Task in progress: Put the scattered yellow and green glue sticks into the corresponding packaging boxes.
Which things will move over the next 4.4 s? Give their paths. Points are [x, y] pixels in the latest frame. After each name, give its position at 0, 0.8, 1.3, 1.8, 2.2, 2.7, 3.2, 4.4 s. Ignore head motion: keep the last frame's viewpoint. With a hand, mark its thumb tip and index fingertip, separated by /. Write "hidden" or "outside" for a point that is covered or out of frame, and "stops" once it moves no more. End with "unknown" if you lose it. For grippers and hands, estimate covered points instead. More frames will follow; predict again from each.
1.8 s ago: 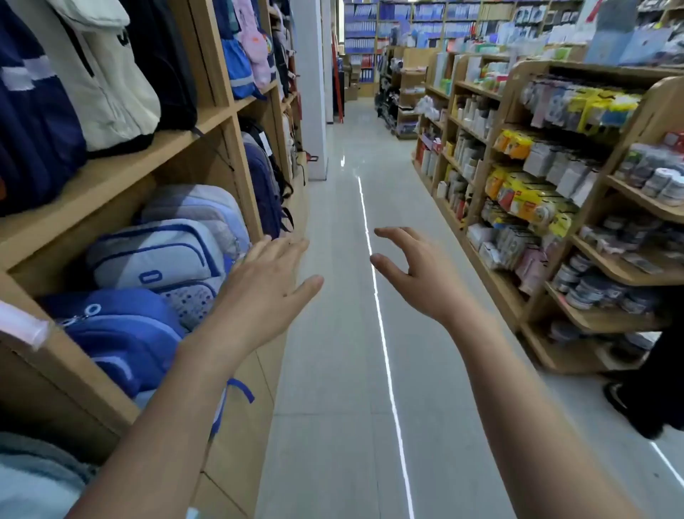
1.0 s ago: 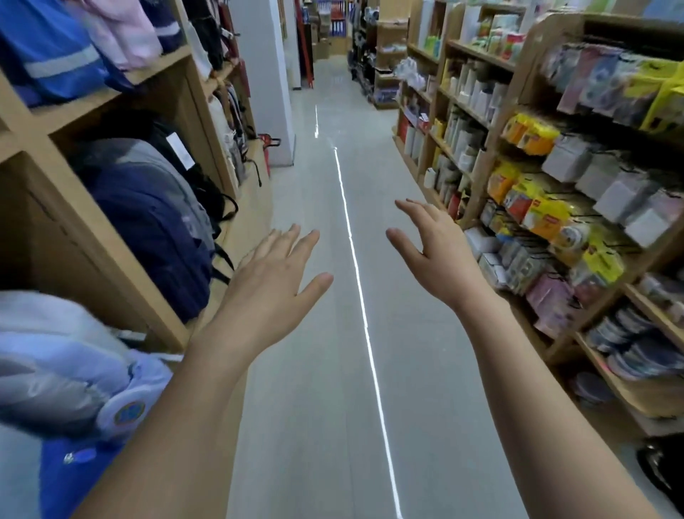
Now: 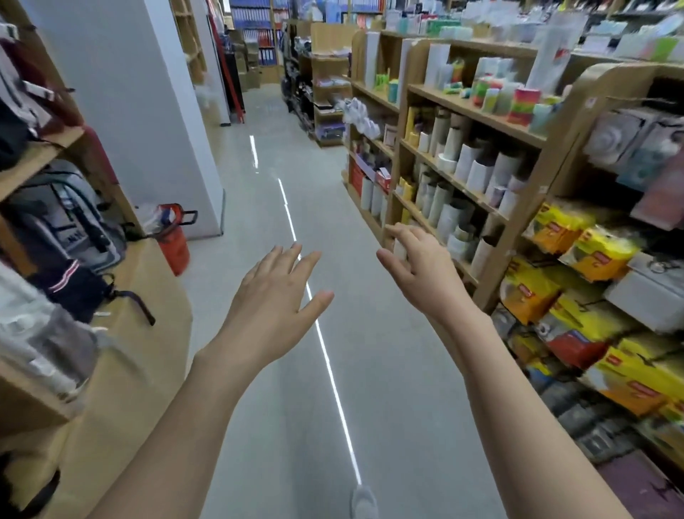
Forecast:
left hand: [330, 283]/[317, 240] [346, 117]/[342, 104] [368, 93]/[367, 84] [374, 81]/[374, 74] [363, 84]/[367, 79] [372, 90]/[377, 87] [369, 96]/[374, 101] [377, 91]/[384, 91]
right hand: [379, 248]/[386, 225] [368, 113]/[373, 105] [383, 92]/[387, 85] [383, 78]/[387, 72] [371, 82]/[376, 79] [374, 88]/[380, 87] [374, 95]/[380, 95] [379, 86]/[387, 83]

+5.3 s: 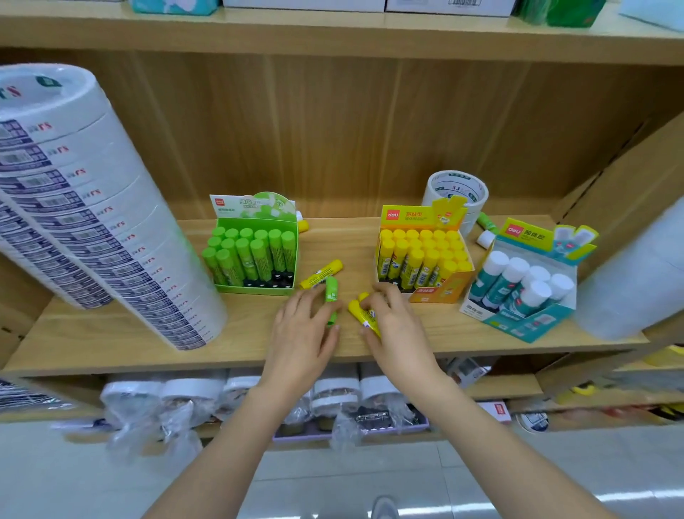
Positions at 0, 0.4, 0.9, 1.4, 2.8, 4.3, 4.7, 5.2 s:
yellow glue stick: [321, 274] [321, 274] [321, 274] [321, 274] [321, 274] [321, 274] [312, 298] [284, 304]
yellow glue stick: [360, 315] [361, 309] [359, 287] [383, 258] [417, 265] hidden hidden hidden
yellow glue stick: [368, 304] [385, 313] [407, 294] [440, 252] [435, 267] hidden hidden hidden
green glue stick: [331, 297] [332, 258] [332, 258] [332, 258] [332, 258] [332, 258] [328, 309] [335, 315]
left hand: [337, 325]/[339, 306] [361, 307]/[359, 327] [366, 284]/[366, 283] [392, 263]/[389, 250] [416, 282]/[421, 260] [318, 306]/[320, 284] [323, 306]/[309, 297] [286, 319]/[274, 302]
right hand: [365, 325]/[364, 304] [374, 317]/[375, 318] [408, 297]/[408, 262] [435, 251]/[453, 228] [431, 279]/[434, 267] [333, 295]/[318, 265] [340, 307]/[343, 302] [336, 311]/[337, 278]

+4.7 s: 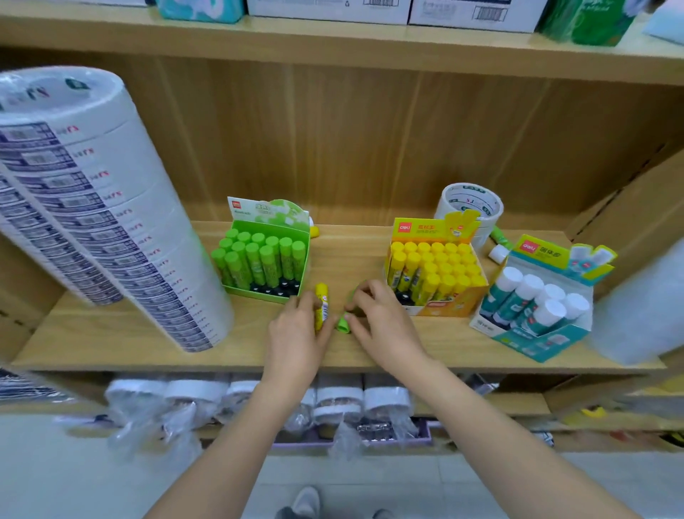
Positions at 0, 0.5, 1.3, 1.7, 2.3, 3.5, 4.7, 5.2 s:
green glue stick box: [263, 255] [263, 255] [305, 267] [333, 292] [331, 299] [305, 276] stops
yellow glue stick: [321, 305] [293, 315] [293, 311] [304, 334] [284, 333] [281, 322] [415, 285] [414, 280]
green glue stick: [344, 323] [350, 329] [327, 310] [415, 385] [345, 367] [219, 385] hidden hidden
left hand: [332, 314]/[318, 305] [294, 326]/[283, 307] [297, 326]/[290, 306] [306, 346]/[296, 328] [296, 342]/[287, 325] [293, 338]/[286, 316] [378, 327]/[394, 288] [379, 324]/[393, 297]
right hand: [349, 316]/[352, 311] [345, 320]/[346, 287] [333, 296]/[337, 273] [360, 323]/[359, 303] [363, 316]/[371, 292] [326, 331]/[335, 293] [413, 289]/[429, 278] [415, 281]/[426, 268]

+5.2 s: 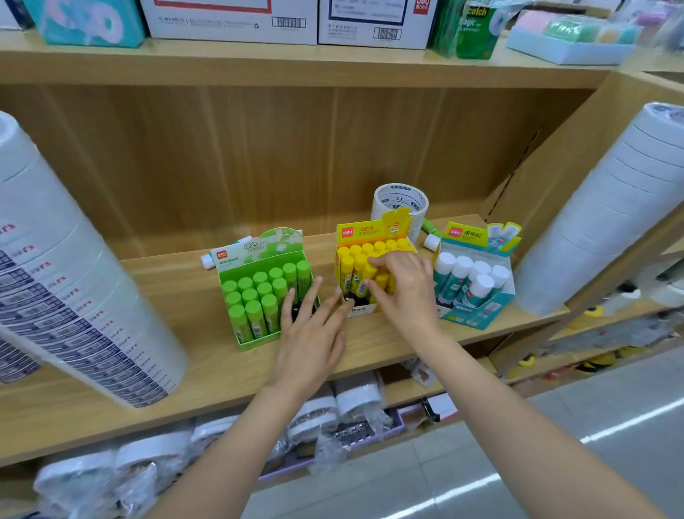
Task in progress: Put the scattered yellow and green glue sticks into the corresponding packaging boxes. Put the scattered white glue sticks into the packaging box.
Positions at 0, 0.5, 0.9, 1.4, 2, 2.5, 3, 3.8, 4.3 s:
yellow glue stick box: [374, 263] [374, 263] [374, 263] [368, 261] [335, 267] [301, 274] stops
teal glue stick box: [473, 278] [473, 278] [473, 278] [464, 277] [417, 271] [385, 265] stops
white and teal glue stick: hidden hidden hidden hidden [478, 270] [478, 270] [435, 270] [455, 307] [438, 317]
white and teal glue stick: hidden hidden hidden hidden [461, 253] [461, 253] [461, 253] [476, 290] [474, 307]
left hand: [341, 329]/[349, 300] [338, 328]/[345, 298] [323, 331]/[331, 297] [384, 333]/[396, 287] [376, 319]/[388, 280] [378, 307]/[381, 263] [384, 306]/[389, 256] [470, 324]/[456, 304] [426, 320]/[414, 311]
right hand: [366, 280]/[374, 266] [363, 279]/[369, 264] [364, 297]/[367, 258] [452, 288]/[494, 249] [435, 294]/[444, 254] [411, 279]/[420, 237] [433, 285]/[439, 261] [465, 304]/[455, 294] [461, 316]/[456, 306]

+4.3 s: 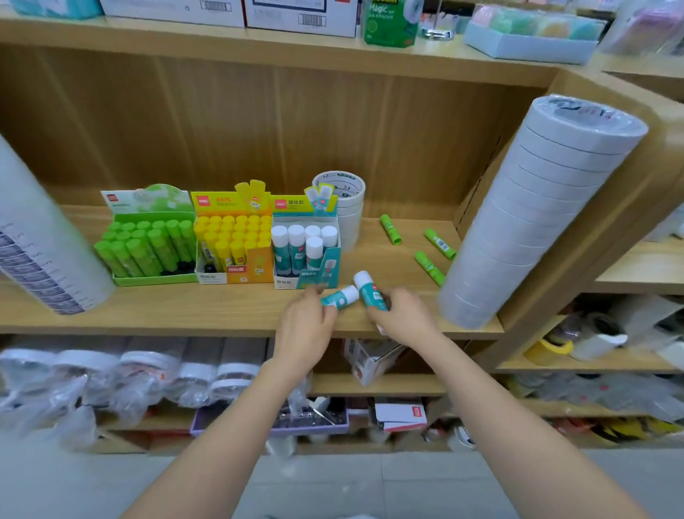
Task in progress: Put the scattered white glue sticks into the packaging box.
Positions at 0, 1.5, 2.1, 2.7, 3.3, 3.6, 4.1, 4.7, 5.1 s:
white and teal glue stick: [338, 300] [247, 229] [270, 239] [273, 245] stops
white and teal glue stick: [371, 295] [277, 247] stops
left hand: [326, 300]/[323, 292] [258, 242]/[251, 226] [280, 250]/[269, 216] [284, 249]/[281, 225] [289, 265]/[277, 241] [280, 250]/[281, 239] [278, 248]/[277, 235] [282, 249]/[280, 232] [283, 247]/[284, 233]
right hand: [370, 307]/[373, 298] [293, 242]/[305, 223] [292, 247]/[301, 236] [295, 247]/[301, 233] [297, 247]/[301, 229] [295, 243]/[301, 233] [295, 241]/[307, 231] [293, 242]/[303, 234] [292, 242]/[307, 237]

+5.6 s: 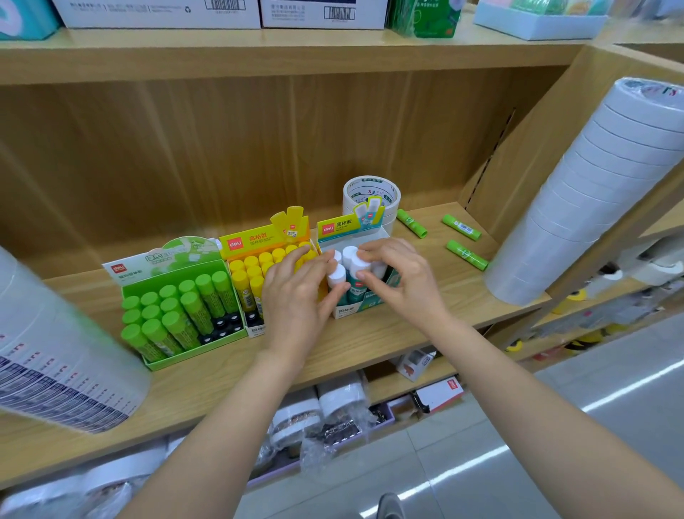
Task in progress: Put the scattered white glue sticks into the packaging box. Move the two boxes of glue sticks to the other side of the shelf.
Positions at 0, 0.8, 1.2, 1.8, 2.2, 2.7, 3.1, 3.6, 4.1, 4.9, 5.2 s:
white and teal glue stick: [337, 281] [329, 262] [317, 285] [323, 290] [326, 292] [324, 288] [323, 287] [398, 325] [646, 370] outside outside
white and teal glue stick: [358, 276] [361, 263] [350, 274] [358, 279] [358, 280] [358, 278] [376, 245] [445, 319] outside outside outside
left hand: [345, 279]/[330, 267] [331, 247]/[321, 234] [317, 262]/[313, 251] [327, 269]/[323, 256] [333, 272]/[327, 258] [330, 268]/[325, 256] [326, 264]/[320, 253] [407, 284]/[416, 288] [660, 358]/[657, 343] outside outside
right hand: [358, 272]/[363, 258] [364, 247]/[369, 231] [355, 260]/[356, 246] [360, 268]/[363, 255] [355, 270]/[362, 260] [359, 274]/[359, 249] [387, 233]/[399, 220] [457, 281]/[446, 276] outside outside outside

